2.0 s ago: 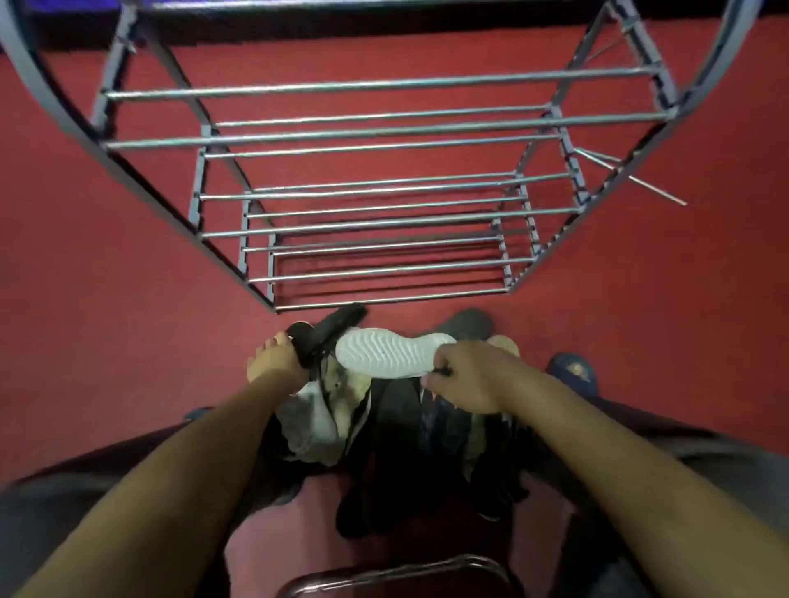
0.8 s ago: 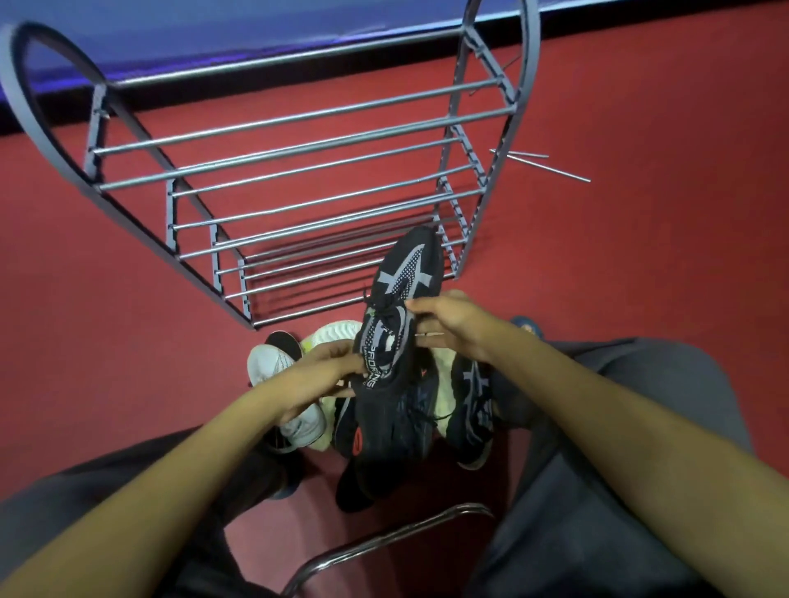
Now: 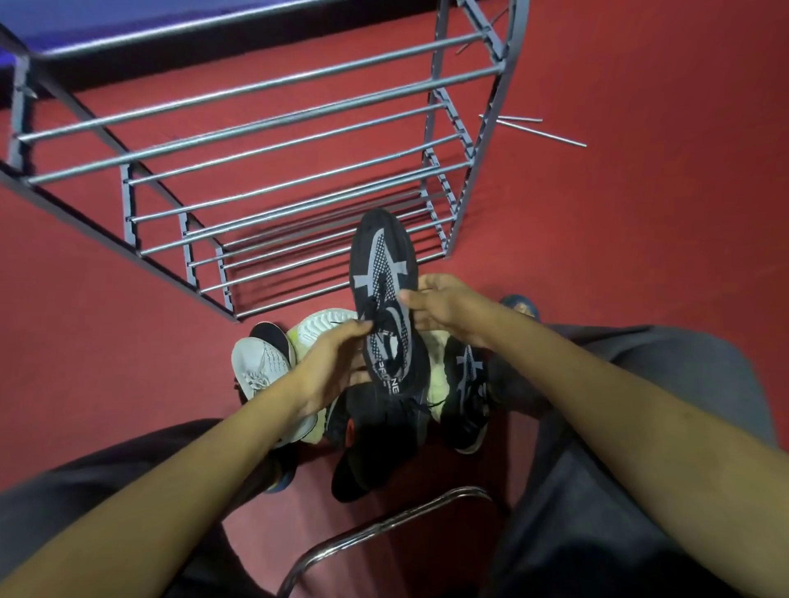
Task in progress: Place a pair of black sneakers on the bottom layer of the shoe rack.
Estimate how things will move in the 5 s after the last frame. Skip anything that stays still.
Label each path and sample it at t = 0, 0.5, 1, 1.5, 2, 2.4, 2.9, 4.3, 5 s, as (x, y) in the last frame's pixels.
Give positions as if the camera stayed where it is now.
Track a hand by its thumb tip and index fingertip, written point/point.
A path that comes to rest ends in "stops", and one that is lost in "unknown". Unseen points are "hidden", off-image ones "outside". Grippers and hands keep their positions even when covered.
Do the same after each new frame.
black sneaker with grey pattern: (385, 302) (365, 327) (347, 335) (320, 343) (302, 335) (288, 317) (259, 261) (241, 262) (243, 272)
black sneaker with grey pattern: (465, 392) (464, 380) (453, 369) (380, 317) (359, 333) (334, 306) (299, 251) (277, 258) (281, 263)
left hand: (375, 329)/(394, 332) (372, 334)/(374, 339) (358, 342)/(358, 344) (323, 353)/(324, 348) (306, 362)/(314, 348) (278, 334)/(284, 325) (259, 286)/(252, 279) (258, 312)/(250, 304) (343, 418)/(329, 413)
right hand: (396, 297)/(400, 297) (460, 393)/(477, 384) (430, 385)/(441, 396) (392, 334)/(387, 341) (372, 339)/(370, 344) (350, 317)/(342, 316) (324, 270)/(317, 261) (298, 304)/(293, 275) (375, 388)/(400, 392)

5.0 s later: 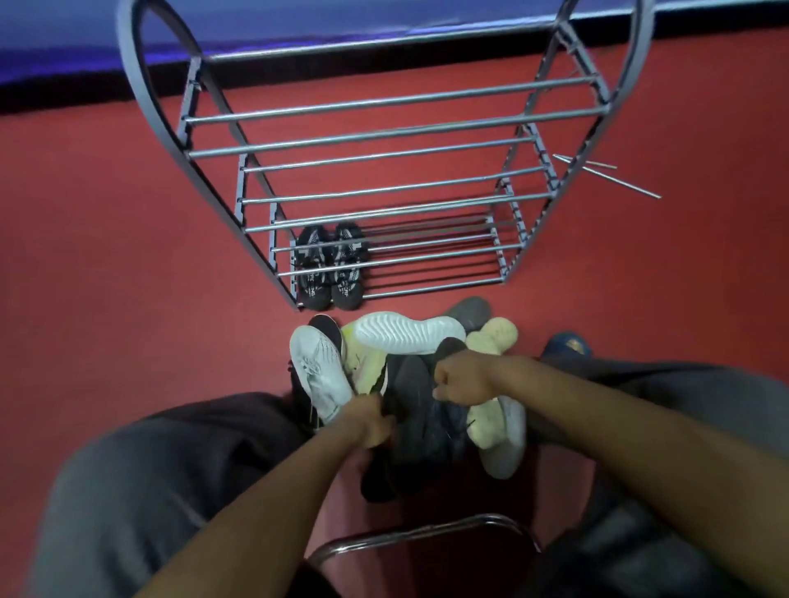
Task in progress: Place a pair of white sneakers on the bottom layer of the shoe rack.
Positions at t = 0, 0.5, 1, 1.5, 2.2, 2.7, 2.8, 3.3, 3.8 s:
white sneaker with green logo: (320, 372) (323, 373) (330, 370) (334, 365) (382, 333) (470, 313) (474, 313) (483, 303) (454, 363)
white sneaker with black mark: (409, 333) (409, 333) (409, 333) (409, 333) (409, 333) (394, 333) (393, 334) (399, 316) (450, 328)
left hand: (392, 415)/(377, 409) (352, 405)/(327, 410) (356, 395)/(362, 401) (364, 369)/(374, 387) (398, 354)/(418, 354) (400, 331)/(380, 351) (407, 343)/(382, 348) (408, 293)/(395, 297) (471, 314)/(466, 318)
right hand: (435, 390)/(457, 399) (448, 393)/(461, 390) (432, 369)/(444, 367) (436, 385)/(446, 380) (421, 313)/(423, 344) (472, 313)/(477, 318) (477, 311)/(480, 315) (494, 299)/(504, 311) (448, 333)/(443, 326)

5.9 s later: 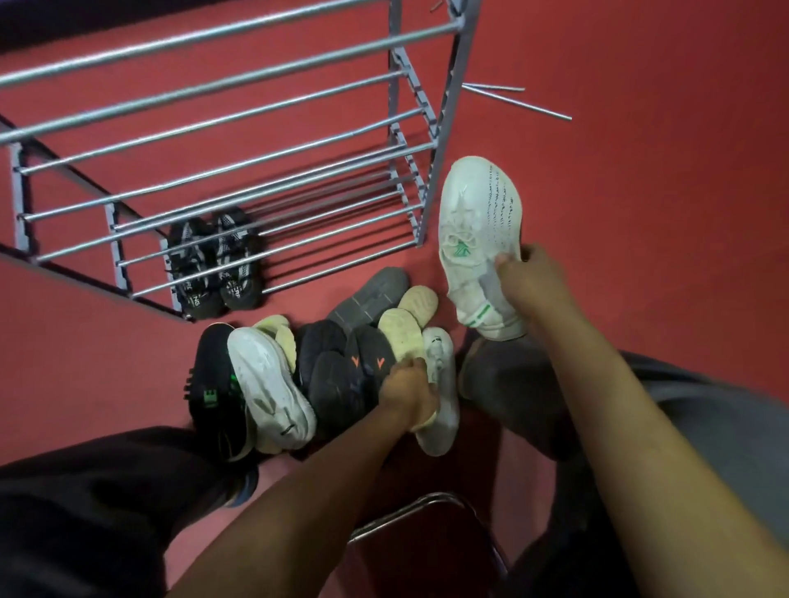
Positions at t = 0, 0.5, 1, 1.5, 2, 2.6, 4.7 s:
white sneaker with green logo: (483, 247) (468, 222) (466, 233) (384, 308) (370, 308) (366, 287) (379, 336)
white sneaker with black mark: (270, 388) (270, 388) (270, 388) (270, 388) (270, 388) (270, 388) (255, 377)
white sneaker with black mark: (440, 395) (439, 387) (437, 380) (291, 317) (298, 289) (281, 294) (202, 418)
right hand: (502, 253)/(510, 246) (496, 234)/(495, 226) (491, 243)/(490, 230) (400, 317)/(406, 315) (382, 324)/(383, 317) (382, 309)/(383, 299) (271, 423)/(302, 404)

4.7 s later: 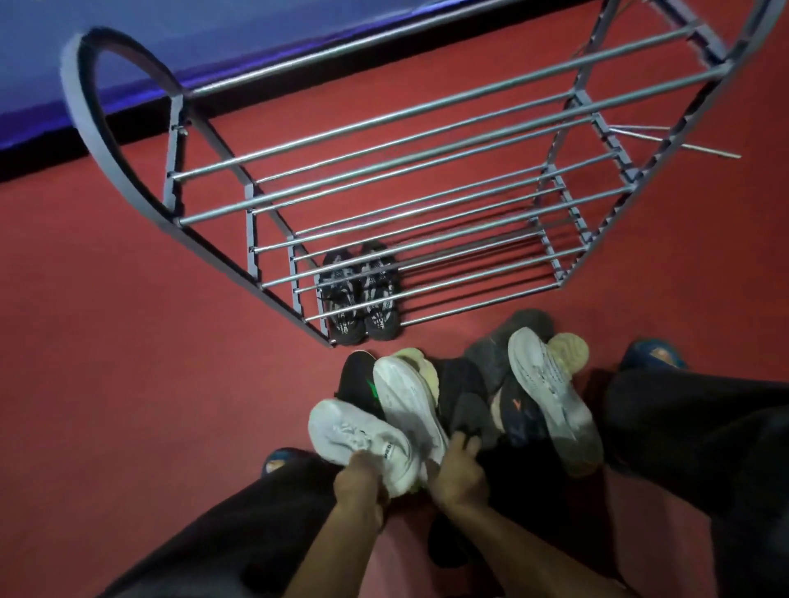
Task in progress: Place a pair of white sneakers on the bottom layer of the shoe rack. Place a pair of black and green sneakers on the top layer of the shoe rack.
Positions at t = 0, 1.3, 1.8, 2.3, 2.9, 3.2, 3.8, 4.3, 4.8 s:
white sneaker with black mark: (409, 411) (483, 276) (462, 264) stops
white sneaker with black mark: (364, 445) (441, 283) (422, 270) stops
beige sneaker: (427, 376) (427, 376) (427, 376) (427, 376) (427, 376) (413, 393) (509, 363) (590, 354) (529, 392)
black and green sneaker: (360, 385) (360, 385) (360, 385) (360, 385) (360, 385) (360, 385) (360, 385) (359, 413) (378, 411)
left hand: (374, 452)/(379, 459) (433, 296)/(445, 303) (426, 304)/(427, 315) (416, 347)/(419, 343) (449, 459)/(441, 446) (416, 435)/(398, 435) (522, 413)/(515, 406) (379, 447)/(364, 452) (406, 450)/(397, 453)
right hand: (423, 461)/(451, 445) (503, 300)/(509, 307) (468, 318)/(482, 295) (492, 311)/(496, 293) (530, 424)/(525, 402) (497, 425)/(499, 410) (490, 368)/(490, 392) (566, 348)/(562, 352) (530, 395)/(532, 400)

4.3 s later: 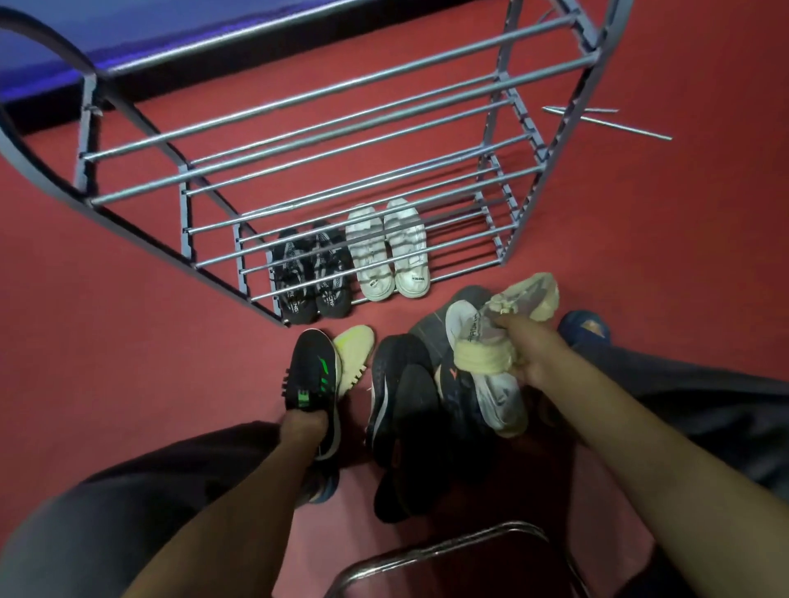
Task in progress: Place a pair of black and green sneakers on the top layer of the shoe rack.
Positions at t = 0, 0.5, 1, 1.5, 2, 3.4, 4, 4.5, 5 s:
beige sneaker: (505, 323) (463, 362) (437, 394) stops
black and green sneaker: (313, 388) (333, 387) (376, 349) (471, 353) (486, 357) (475, 366) (450, 327) (392, 297) (375, 270)
black and green sneaker: (417, 417) (417, 417) (417, 417) (417, 417) (409, 402) (405, 386) (350, 364) (312, 301) (292, 304)
left hand: (323, 417)/(311, 422) (350, 419)/(343, 422) (373, 377)/(399, 379) (426, 375)/(431, 387) (414, 437)/(405, 437) (414, 440)/(377, 406) (300, 370)/(311, 400) (280, 300)/(302, 330) (228, 300)/(259, 310)
right hand: (481, 317)/(484, 322) (456, 363)/(460, 368) (450, 372)/(457, 379) (465, 362)/(473, 362) (482, 357)/(490, 359) (474, 376)/(477, 370) (449, 331)/(464, 335) (402, 295)/(399, 285) (372, 271)/(379, 259)

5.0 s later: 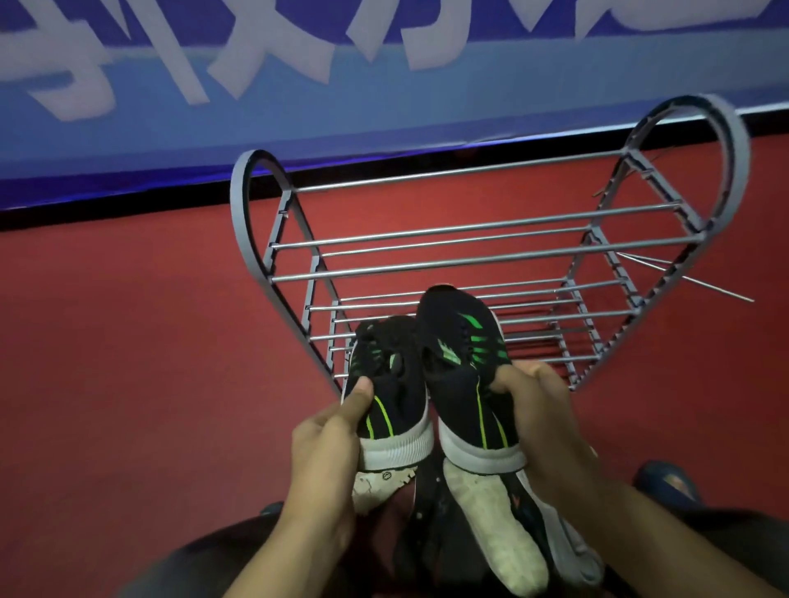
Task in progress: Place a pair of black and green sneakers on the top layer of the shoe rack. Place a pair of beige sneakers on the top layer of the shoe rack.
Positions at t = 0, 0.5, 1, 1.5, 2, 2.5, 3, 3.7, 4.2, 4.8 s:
beige sneaker: (497, 524) (497, 524) (497, 524) (497, 524) (497, 524) (497, 524) (497, 524) (490, 525) (498, 446) (523, 426)
black and green sneaker: (470, 376) (449, 275) (466, 275) (405, 278) (391, 277) stops
black and green sneaker: (391, 392) (350, 281) (342, 283) (347, 280) (340, 278) (339, 275) (340, 286) stops
left hand: (376, 382)/(394, 396) (333, 288)/(350, 300) (327, 286)/(324, 290) (369, 328)/(351, 307) (364, 328)/(347, 327) (356, 328)/(354, 315) (455, 507)/(441, 482) (550, 550)/(508, 554) (550, 495)/(516, 483) (491, 449)/(483, 459)
right hand: (492, 380)/(496, 370) (467, 279)/(469, 270) (442, 331)/(483, 275) (391, 340)/(410, 315) (375, 333)/(392, 310) (406, 347)/(406, 305) (520, 513)/(547, 507) (525, 454)/(534, 443) (502, 438)/(529, 450) (540, 437)/(535, 429)

